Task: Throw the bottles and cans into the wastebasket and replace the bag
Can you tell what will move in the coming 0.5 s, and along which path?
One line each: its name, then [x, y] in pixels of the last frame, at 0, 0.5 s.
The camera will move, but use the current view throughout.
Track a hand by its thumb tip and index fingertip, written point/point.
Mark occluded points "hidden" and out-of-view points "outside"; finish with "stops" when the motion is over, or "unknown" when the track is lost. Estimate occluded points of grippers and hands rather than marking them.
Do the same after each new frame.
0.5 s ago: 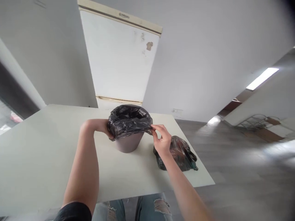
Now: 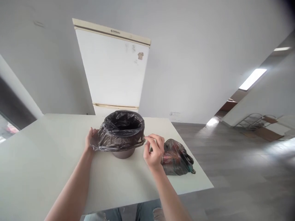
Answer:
right hand: [147, 142]/[142, 137] [125, 134]/[127, 134]

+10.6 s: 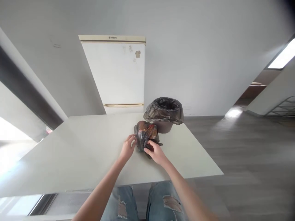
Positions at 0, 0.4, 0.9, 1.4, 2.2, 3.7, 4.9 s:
black bag of bottles and cans: [147, 136] [138, 130] [134, 128] [129, 129] [132, 128] [133, 131] [137, 135]
left hand: [137, 139]/[137, 139] [131, 134]/[130, 133] [125, 133]/[127, 132] [115, 128]/[112, 127] [118, 132]/[116, 126] [118, 127]/[119, 124] [120, 127]/[121, 130]
right hand: [145, 147]/[145, 145] [134, 140]/[132, 135] [136, 136]/[137, 130] [144, 132]/[147, 132] [146, 134]/[141, 128] [144, 135]/[139, 127] [128, 156]/[125, 157]

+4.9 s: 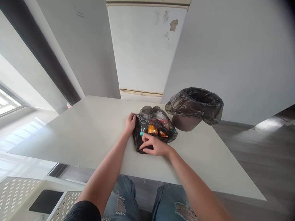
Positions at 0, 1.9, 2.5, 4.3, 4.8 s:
clear bottle with teal cap: [143, 130] [99, 107] stops
orange soda can: [153, 130] [153, 130] [153, 130] [129, 114] [117, 115]
left hand: [136, 115]/[136, 118] [108, 115]/[98, 111] [107, 116]/[99, 111] unknown
right hand: [143, 148]/[140, 148] [148, 133]/[144, 130] [149, 131]/[146, 124] [130, 118]/[139, 107] [114, 116]/[116, 106]

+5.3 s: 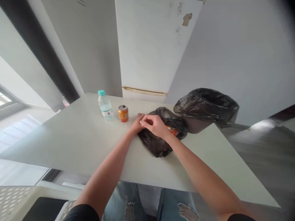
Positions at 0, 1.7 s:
right hand: [140, 122]/[142, 126] [172, 124]/[171, 120]

